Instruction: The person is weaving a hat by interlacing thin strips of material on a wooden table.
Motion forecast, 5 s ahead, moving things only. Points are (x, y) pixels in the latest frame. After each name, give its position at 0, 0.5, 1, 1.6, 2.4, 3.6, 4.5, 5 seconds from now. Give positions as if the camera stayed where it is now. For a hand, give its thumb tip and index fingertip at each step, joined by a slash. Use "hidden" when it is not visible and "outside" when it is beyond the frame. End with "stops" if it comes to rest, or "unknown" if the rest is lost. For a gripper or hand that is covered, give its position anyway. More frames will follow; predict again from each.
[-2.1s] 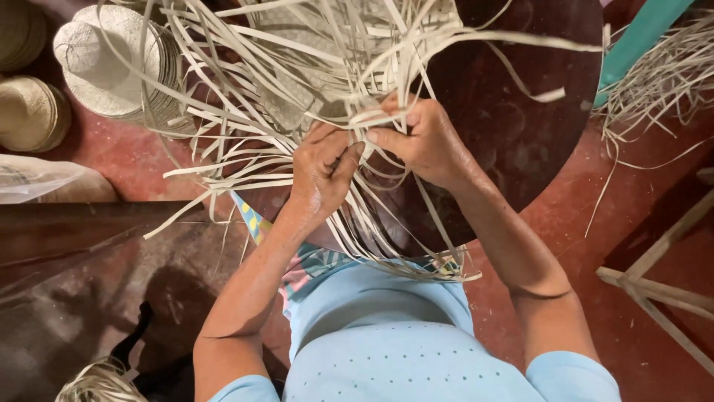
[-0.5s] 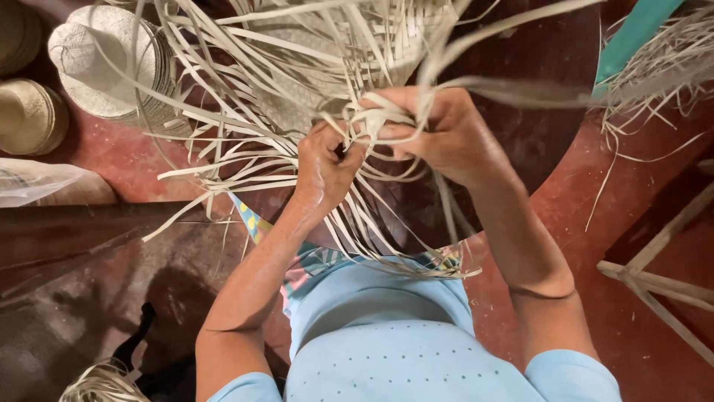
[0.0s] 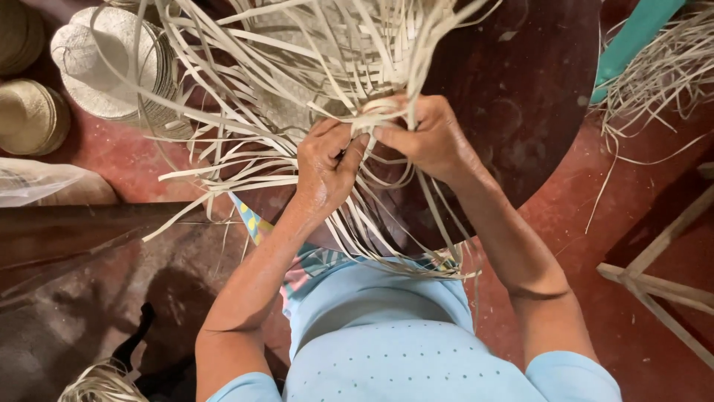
left hand: (367, 135)/(369, 136) (369, 138)/(364, 140) (364, 140)/(366, 137) (369, 142)/(365, 140) (320, 77)/(277, 40) (362, 111)/(345, 111) (121, 136)/(12, 172) (364, 129)/(349, 139)
right hand: (364, 135)/(376, 133) (405, 159)/(416, 152) (408, 262)/(384, 239) (384, 201)/(405, 156) (379, 186)/(393, 198) (369, 194)/(384, 200) (371, 190)/(387, 198) (360, 200)/(373, 205)

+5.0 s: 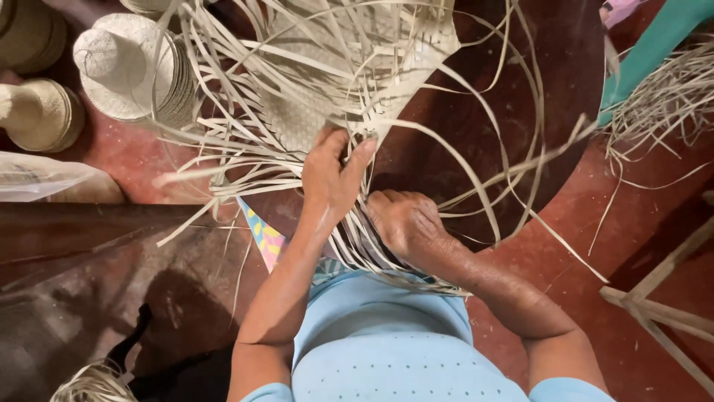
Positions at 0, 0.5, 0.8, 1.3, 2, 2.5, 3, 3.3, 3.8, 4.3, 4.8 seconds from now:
left hand: (374, 141)/(358, 150) (369, 134)/(357, 136) (366, 133)/(355, 129) (361, 125)/(360, 148) (350, 167)/(331, 152) (50, 226)/(26, 250) (313, 134)/(292, 126) (353, 141)/(336, 141) (343, 153)/(342, 154) (336, 150)/(342, 156) (334, 145)/(335, 139)
right hand: (366, 210)/(379, 216) (376, 137)/(360, 125) (367, 140)/(370, 126) (307, 263)/(308, 263) (364, 156)/(374, 164) (364, 156)/(377, 173) (361, 149)/(367, 152) (360, 149)/(368, 162) (356, 153)/(357, 158) (340, 141)/(332, 129) (338, 134)/(333, 134)

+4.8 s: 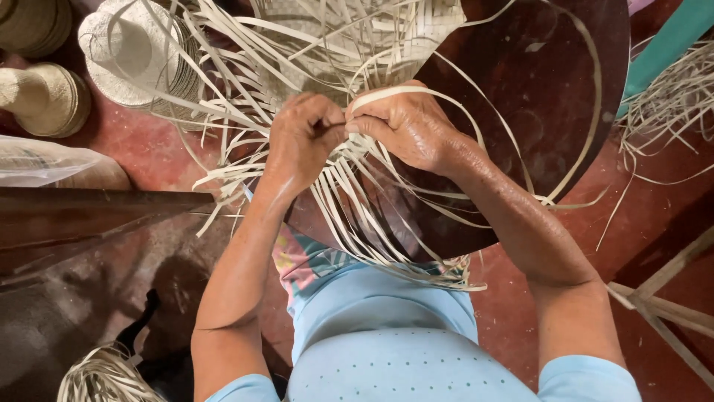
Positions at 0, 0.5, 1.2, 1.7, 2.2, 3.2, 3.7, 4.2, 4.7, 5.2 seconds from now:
left hand: (342, 136)/(343, 130) (350, 132)/(353, 137) (360, 136)/(360, 145) (355, 134)/(358, 143) (362, 140)/(353, 146) (367, 126)/(360, 148) (369, 130)/(360, 149) (373, 132)/(364, 141) (374, 126)/(353, 153) (385, 127)/(377, 137)
right hand: (348, 124)/(342, 125) (364, 153)/(358, 150) (369, 156)/(368, 152) (373, 161)/(371, 160) (378, 131)/(365, 109) (380, 157)/(388, 165) (389, 149)/(381, 145) (385, 113)/(375, 108) (395, 139)/(402, 144) (410, 150)/(409, 142)

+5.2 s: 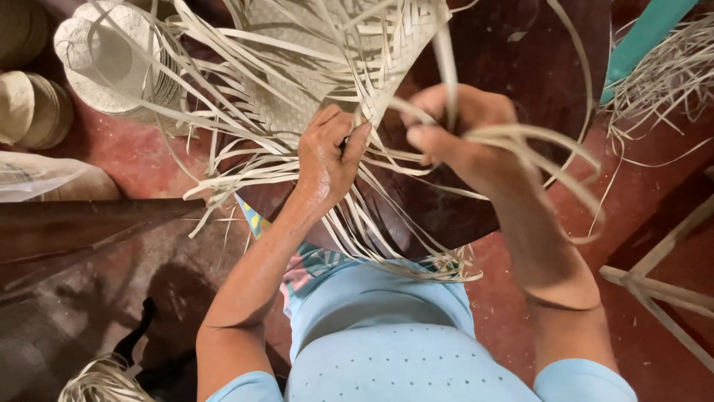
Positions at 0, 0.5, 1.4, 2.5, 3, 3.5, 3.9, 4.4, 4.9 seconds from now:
left hand: (370, 123)/(363, 135) (364, 122)/(360, 131) (361, 117)/(342, 145) (376, 126)/(364, 136) (376, 126)/(365, 131) (329, 63)/(343, 74) (331, 100)/(314, 106) (380, 118)/(353, 107) (385, 119)/(361, 109)
right hand: (395, 146)/(394, 138) (371, 149)/(373, 148) (375, 108)/(367, 105) (395, 265)/(378, 260) (395, 176)/(405, 142) (384, 175)/(397, 191) (395, 187)/(395, 193) (378, 191)/(384, 191) (377, 124)/(358, 99)

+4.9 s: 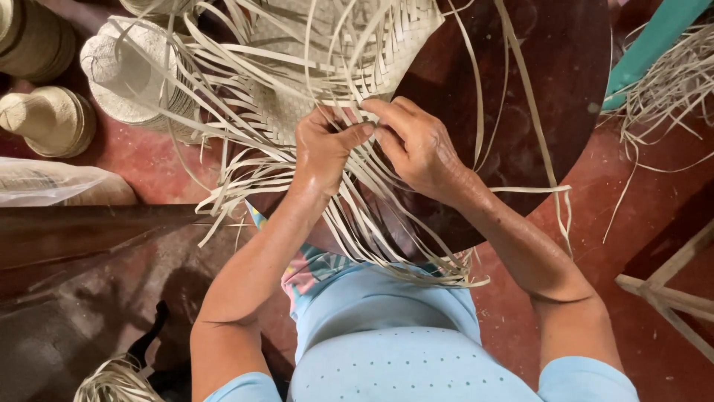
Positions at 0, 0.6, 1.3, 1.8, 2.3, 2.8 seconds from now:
left hand: (385, 125)/(362, 116) (374, 112)/(365, 126) (338, 142)/(344, 143) (256, 199)/(216, 210) (182, 184)/(163, 175) (337, 134)/(332, 142)
right hand: (378, 129)/(359, 106) (371, 147)/(373, 133) (375, 176)/(369, 172) (374, 175)/(371, 177) (403, 125)/(397, 109) (355, 150)/(358, 152)

